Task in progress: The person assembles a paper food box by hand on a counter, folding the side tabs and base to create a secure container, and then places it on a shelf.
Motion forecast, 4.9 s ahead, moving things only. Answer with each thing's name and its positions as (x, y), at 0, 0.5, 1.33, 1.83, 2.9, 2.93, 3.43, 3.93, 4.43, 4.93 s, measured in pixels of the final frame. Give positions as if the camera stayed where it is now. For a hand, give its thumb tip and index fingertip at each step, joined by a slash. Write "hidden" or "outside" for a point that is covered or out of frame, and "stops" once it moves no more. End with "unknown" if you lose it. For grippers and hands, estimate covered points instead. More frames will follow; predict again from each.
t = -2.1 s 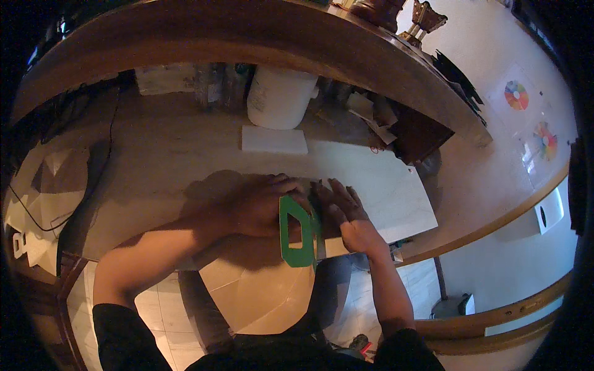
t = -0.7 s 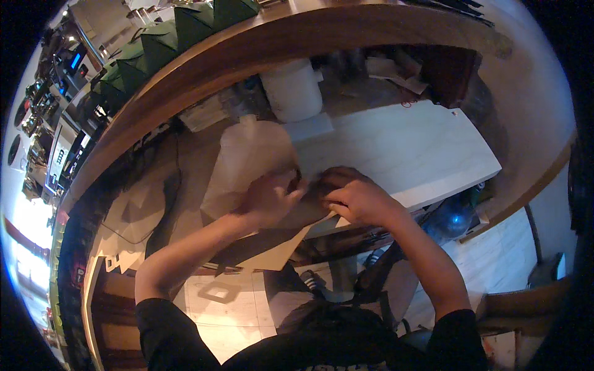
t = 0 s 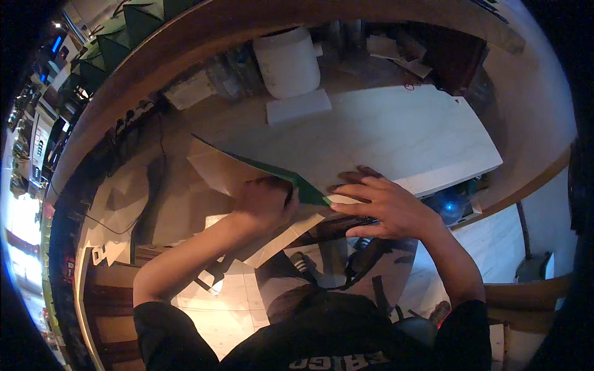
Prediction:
green and brown paper food box: (260, 199) (292, 194) (316, 234) (297, 240) (294, 223) (292, 220) (269, 189) (273, 177) (266, 186) (292, 187)
left hand: (294, 194)/(284, 193) (305, 221)/(299, 199) (319, 194)/(319, 167) (313, 198)/(315, 178) (284, 214)/(303, 197) (285, 211)/(304, 194) (315, 169)/(297, 162) (304, 204)/(310, 194) (302, 205)/(309, 193) (316, 232)/(321, 203)
right hand: (349, 236)/(337, 207) (378, 181)/(375, 167) (373, 193)/(361, 180) (351, 176)/(347, 167) (341, 165)/(340, 149) (342, 167)/(340, 151) (340, 199)/(341, 187) (330, 225)/(338, 197) (352, 247)/(338, 217) (385, 177)/(378, 149)

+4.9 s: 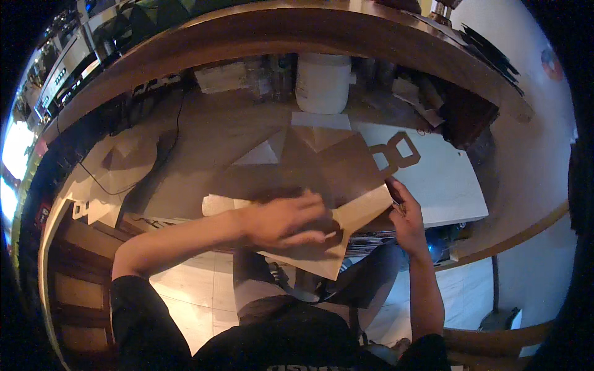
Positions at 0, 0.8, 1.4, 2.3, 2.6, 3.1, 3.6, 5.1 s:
green and brown paper food box: (302, 195) (318, 236) (298, 201) (276, 185) (272, 187) (302, 194) (310, 199) (309, 205)
left hand: (318, 239)/(325, 215) (333, 221)/(334, 184) (289, 207)/(314, 195) (315, 204)/(316, 187) (316, 202)/(310, 190) (327, 231)/(333, 207) (317, 218)/(331, 185) (188, 236)/(190, 195)
right hand: (386, 205)/(384, 180) (365, 206)/(361, 185) (355, 173)/(355, 164) (335, 225)/(340, 209) (352, 243)/(349, 221) (385, 189)/(382, 190) (376, 199)/(382, 183) (426, 211)/(452, 194)

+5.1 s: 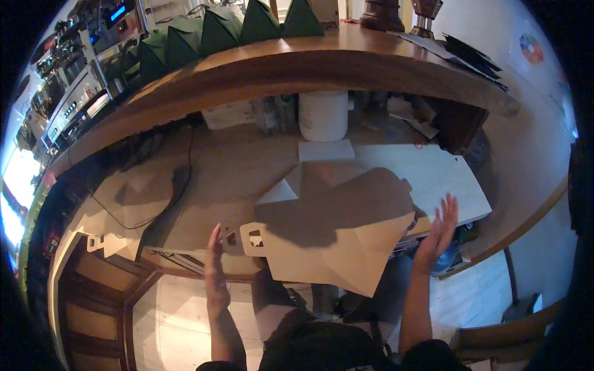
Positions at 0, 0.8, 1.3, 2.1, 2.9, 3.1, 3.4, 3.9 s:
green and brown paper food box: (325, 227) (340, 252) (335, 257) (328, 235) (329, 242) (330, 239) (335, 230) (335, 202)
left hand: (214, 264)/(213, 227) (229, 239)/(229, 207) (270, 249)/(261, 207) (292, 244)/(248, 191) (295, 262)/(291, 217) (299, 265)/(294, 218) (306, 249)/(294, 220) (307, 211)/(289, 193)
right hand: (433, 218)/(455, 199) (385, 280)/(410, 264) (389, 277)/(412, 251) (363, 248)/(370, 222) (372, 243)/(378, 219) (372, 243)/(378, 218) (387, 251)/(383, 221) (364, 200)/(382, 166)

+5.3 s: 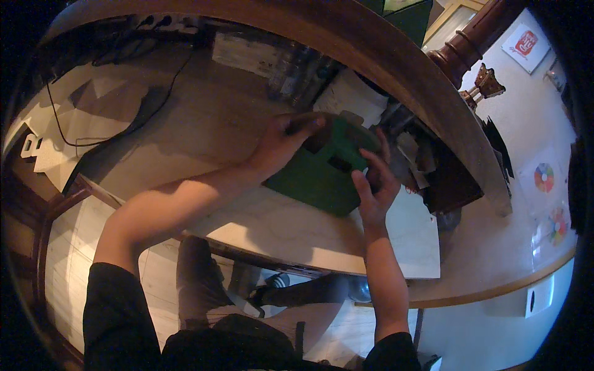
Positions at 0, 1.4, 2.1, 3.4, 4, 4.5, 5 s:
left hand: (323, 123)/(321, 121) (325, 129)/(318, 130) (332, 138)/(313, 119) (327, 150)/(323, 134) (298, 163)/(314, 153) (282, 162)/(292, 156) (310, 163)/(312, 127)
right hand: (351, 171)/(359, 150) (356, 153)/(353, 148) (356, 152)/(360, 150) (349, 156)/(378, 147) (343, 180)/(351, 167) (343, 197)/(350, 184) (334, 176)/(356, 146)

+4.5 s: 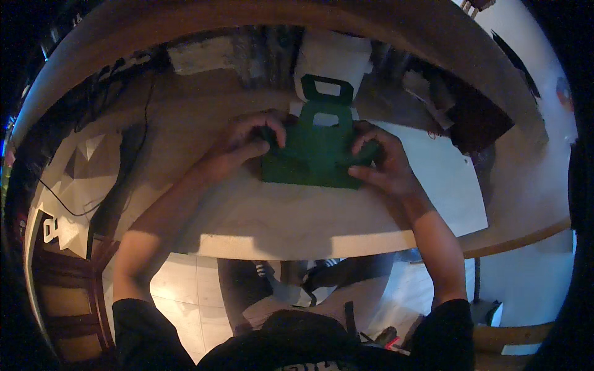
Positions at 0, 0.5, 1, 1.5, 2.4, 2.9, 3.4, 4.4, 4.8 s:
green and brown paper food box: (314, 148) (320, 140) (322, 137) (323, 137) (321, 140) stops
left hand: (270, 153)/(278, 144) (303, 142)/(291, 103) (309, 152)/(296, 108) (313, 164)/(298, 108) (308, 151)/(296, 109) stops
right hand: (351, 170)/(355, 152) (334, 149)/(350, 106) (331, 160)/(353, 111) (330, 162)/(353, 113) (328, 157)/(351, 113) stops

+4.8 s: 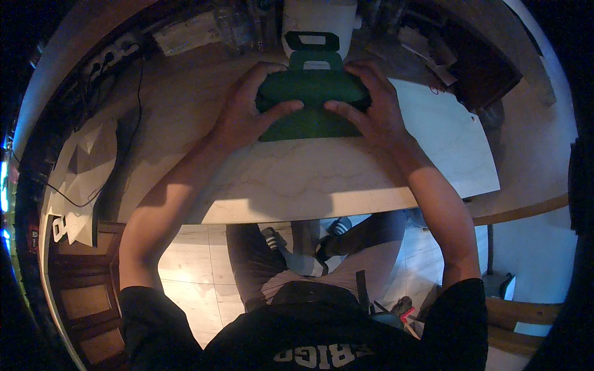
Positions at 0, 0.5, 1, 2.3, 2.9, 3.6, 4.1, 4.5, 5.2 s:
left hand: (298, 108)/(284, 72) (296, 106)/(283, 71) (303, 142)/(312, 111) (306, 119)/(307, 101) (291, 92)/(298, 54) (302, 134)/(304, 106) (304, 120)/(302, 101) (302, 119)/(304, 100) (284, 74)/(281, 51)

